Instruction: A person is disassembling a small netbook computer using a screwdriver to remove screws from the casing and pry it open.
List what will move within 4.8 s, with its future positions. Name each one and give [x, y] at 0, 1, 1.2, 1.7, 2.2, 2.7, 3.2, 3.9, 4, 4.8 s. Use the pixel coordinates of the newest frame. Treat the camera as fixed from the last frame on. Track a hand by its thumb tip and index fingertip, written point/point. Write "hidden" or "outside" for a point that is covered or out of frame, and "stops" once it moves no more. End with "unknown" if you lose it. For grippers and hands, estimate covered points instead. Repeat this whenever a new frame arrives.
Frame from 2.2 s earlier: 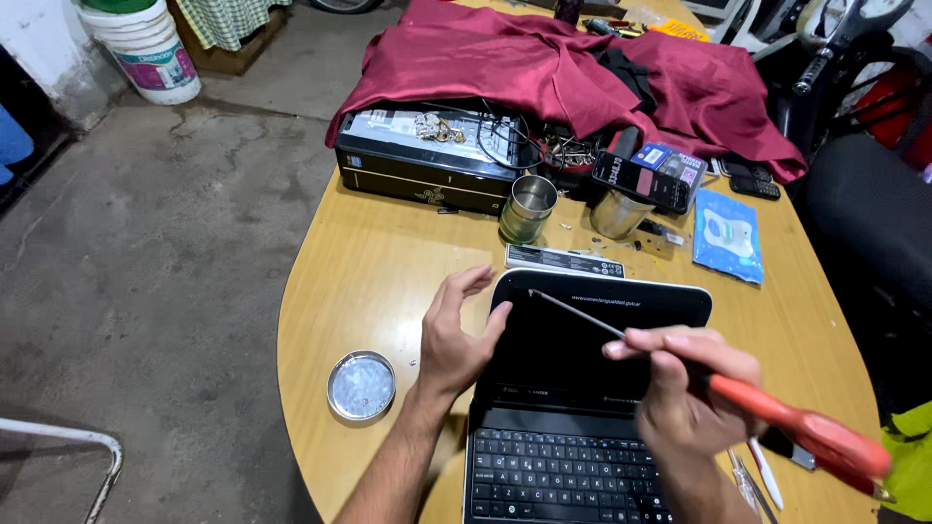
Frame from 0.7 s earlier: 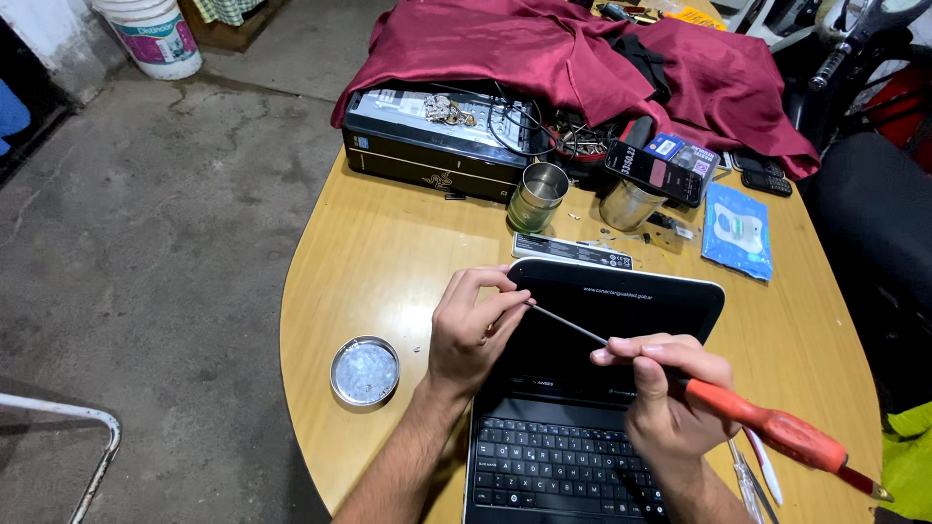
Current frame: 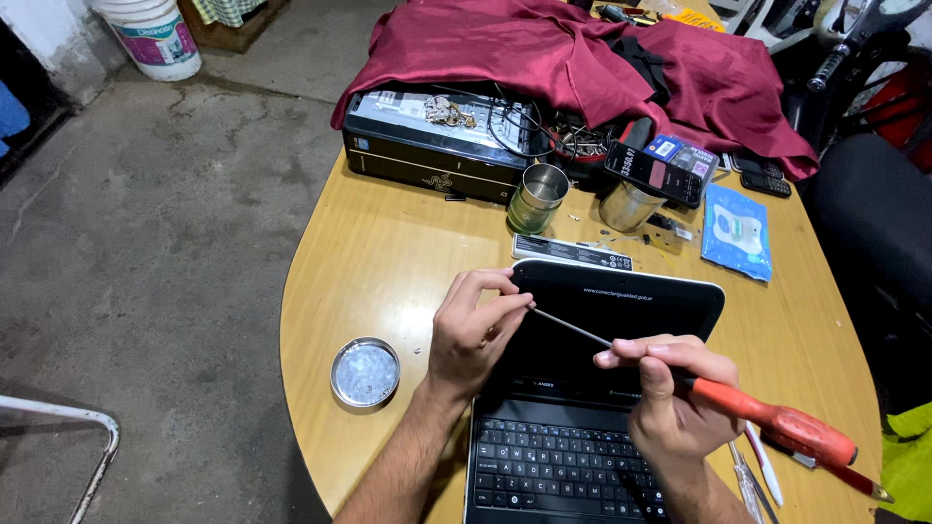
orange-handled screwdriver: [703, 389] [659, 382] [650, 377] [639, 374] [598, 384] [590, 374] [582, 374] [600, 363] [600, 366] [603, 373]
tiny screw: [530, 306] [522, 275] [521, 272] hidden hidden hidden [519, 281] [524, 284] stops
left hand: [526, 300]/[527, 296] [515, 289]/[511, 263] [512, 288]/[509, 261] [536, 286]/[530, 275] [522, 280]/[524, 273] [519, 278]/[530, 263] [521, 281]/[529, 264] stops
right hand: [650, 353]/[647, 352] [609, 346]/[618, 338] [600, 341]/[608, 333] [578, 337]/[595, 334] [691, 460]/[669, 391] [643, 442]/[656, 464] [607, 460]/[648, 481] [635, 453]/[690, 480] [629, 473]/[697, 478] [630, 473]/[694, 487]

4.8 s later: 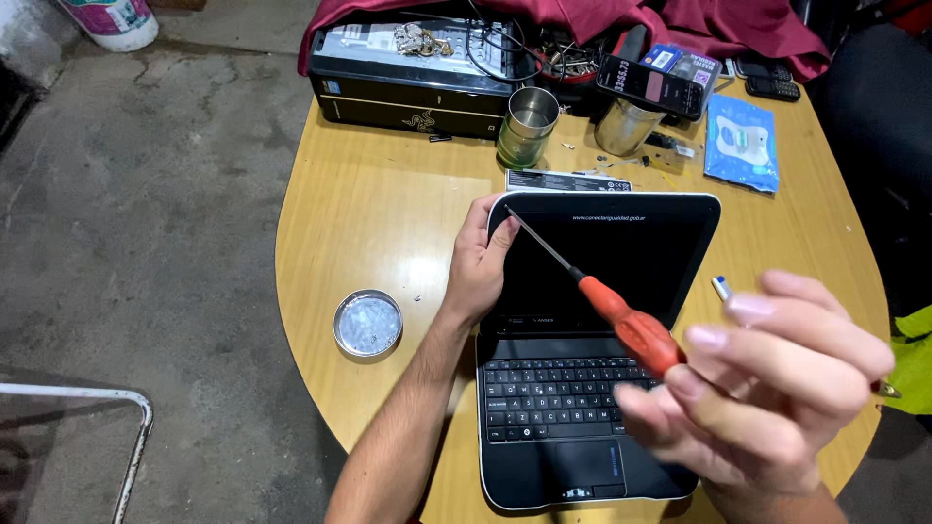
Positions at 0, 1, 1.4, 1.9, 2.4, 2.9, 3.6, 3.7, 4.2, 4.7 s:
orange-handled screwdriver: [591, 287] [587, 290] [580, 294] [584, 290] [573, 300] [575, 307] [572, 309] [563, 308] [579, 301] [565, 318]
right hand: [623, 381]/[687, 387] [613, 359]/[679, 388] [602, 368]/[665, 398] [634, 388]/[665, 398] [622, 403]/[634, 406] [603, 400]/[634, 397] [626, 410]/[634, 423] [602, 393]/[629, 417] [589, 369]/[658, 394] [571, 399]/[623, 416]

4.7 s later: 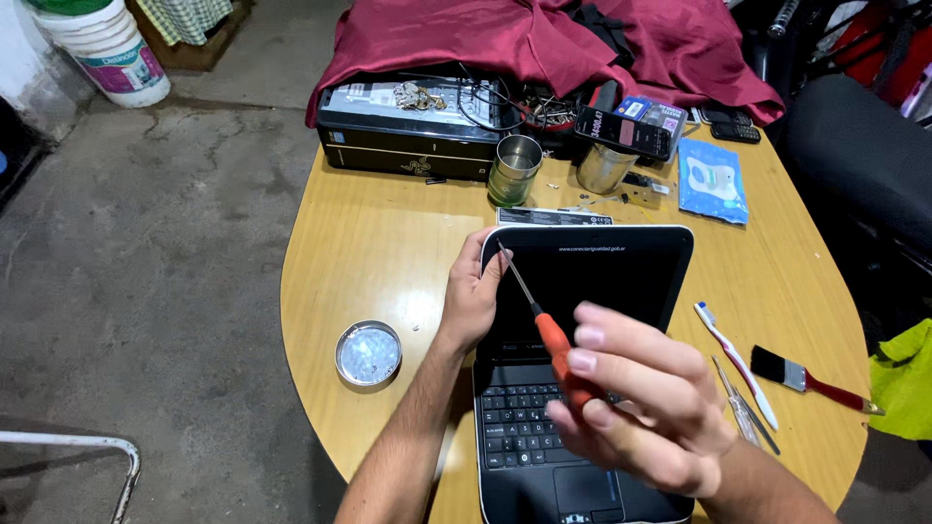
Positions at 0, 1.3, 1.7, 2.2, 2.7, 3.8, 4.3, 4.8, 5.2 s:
orange-handled screwdriver: [546, 325] [558, 309] [610, 294] [546, 389] [475, 330] [451, 345] [516, 330] [690, 368] [774, 391]
left hand: [504, 250]/[508, 230] [505, 249]/[510, 231] [519, 258]/[499, 219] [447, 407]/[459, 380] [380, 389]/[315, 361] [378, 385]/[327, 359] [397, 383]/[374, 364] [525, 404]/[513, 389] [599, 416]/[587, 410]
right hand: [555, 399]/[598, 405] [576, 375]/[616, 381] [670, 343]/[693, 372] [514, 419]/[523, 374] [417, 340]/[414, 351] [402, 354]/[394, 359] [469, 343]/[452, 356] [635, 371]/[613, 379] [714, 391]/[690, 399]

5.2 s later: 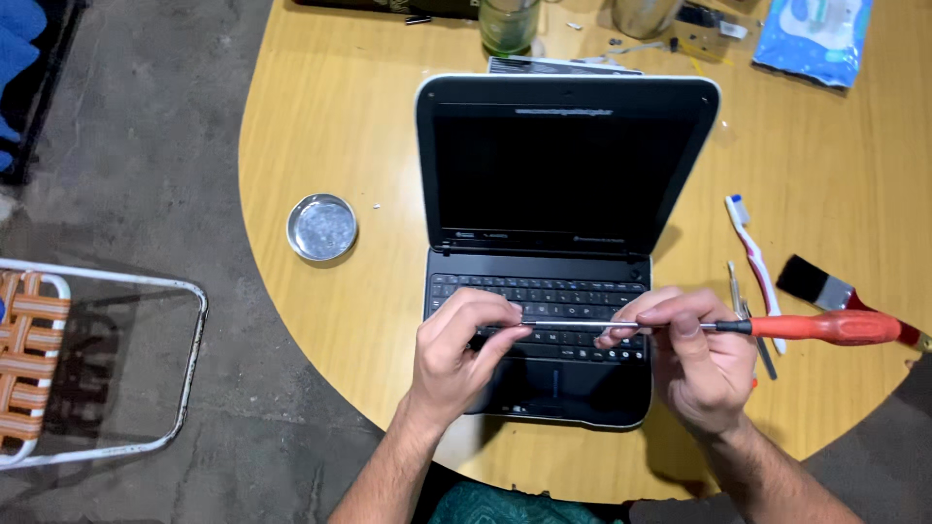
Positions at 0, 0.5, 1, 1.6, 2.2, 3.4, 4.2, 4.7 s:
orange-handled screwdriver: [757, 326] [799, 345] [803, 345] [591, 270] [388, 212] [390, 196] [688, 267] [919, 367]
tiny screw: hidden hidden hidden hidden [321, 242] [321, 242] [480, 292] [638, 336]
left hand: [527, 326]/[513, 318] [564, 343]/[553, 334] [572, 353]/[567, 322] [305, 243]/[302, 242] [318, 248]/[297, 228] [334, 254]/[295, 226] [474, 290]/[468, 287] [642, 340]/[636, 333]
right hand: [677, 315]/[646, 320] [717, 333]/[687, 337] [724, 333]/[694, 338] [520, 269]/[503, 274] [346, 209]/[344, 221] [351, 203]/[345, 218] [612, 260]/[590, 275] [809, 343]/[776, 346]

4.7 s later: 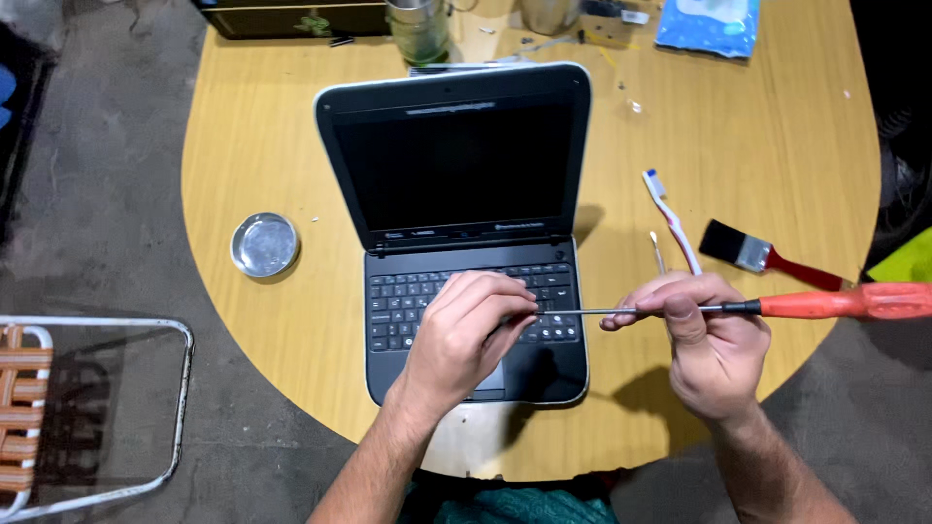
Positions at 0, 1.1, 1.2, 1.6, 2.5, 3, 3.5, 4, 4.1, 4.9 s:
orange-handled screwdriver: [766, 307] [794, 190] [783, 191] [769, 194] [692, 201] [661, 145] [679, 150] [669, 157] [679, 150] [685, 134]
tiny screw: [539, 313] [588, 86] [584, 88] [583, 85] hidden hidden hidden hidden hidden hidden
left hand: [537, 316]/[529, 309] [546, 87]/[580, 46] [551, 99]/[584, 61] [550, 108]/[578, 69] [597, 94]/[577, 104] [579, 102]/[582, 70] [579, 112]/[575, 80] [577, 98]/[571, 96] [577, 96]/[571, 95] [575, 103]/[601, 61]
right hand: [675, 298]/[654, 306] [714, 135]/[685, 140] [704, 137]/[677, 138] [695, 138]/[670, 139] [626, 175]/[689, 103] [698, 224]/[771, 253] [748, 263]/[786, 270] [736, 251]/[771, 275] [722, 239]/[787, 275] [693, 226]/[788, 240]

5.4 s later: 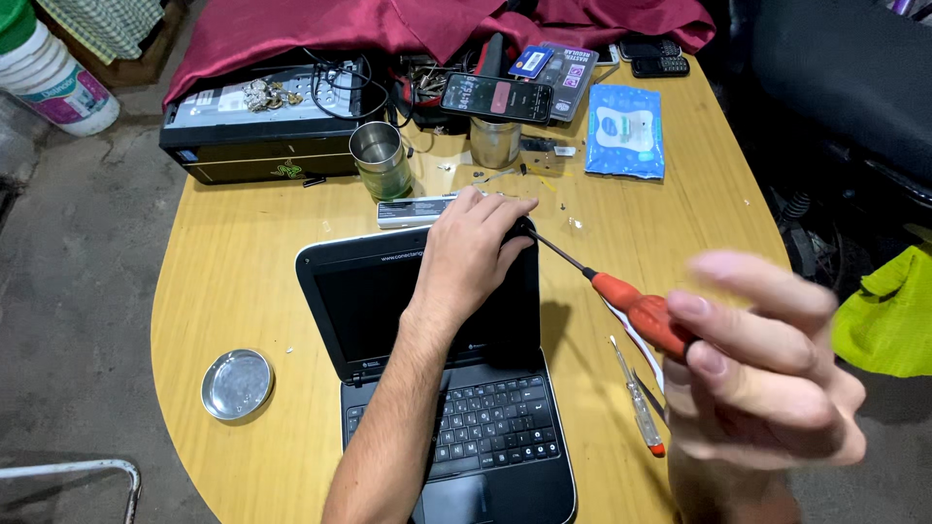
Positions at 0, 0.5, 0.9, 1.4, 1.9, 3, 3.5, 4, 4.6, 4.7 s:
orange-handled screwdriver: [603, 284] [621, 290] [606, 284] [596, 275] [614, 265] [594, 270] [584, 289] [638, 266] [648, 388] [626, 377]
left hand: [527, 240]/[529, 203] [529, 239]/[528, 212] [550, 244]/[534, 219] [540, 257]/[594, 217] [547, 246]/[583, 235] [515, 241]/[507, 205] [520, 247]/[511, 208] [519, 248]/[509, 211] [305, 399]/[300, 390] [327, 444]/[324, 432]
right hand: [673, 368]/[707, 363] [653, 372]/[732, 364] [663, 371]/[703, 360] [630, 336]/[663, 340] [675, 321]/[682, 299] [641, 337]/[670, 336] [600, 346]/[664, 367] [716, 306]/[769, 318] [696, 406]/[734, 443] [662, 395]/[702, 437]

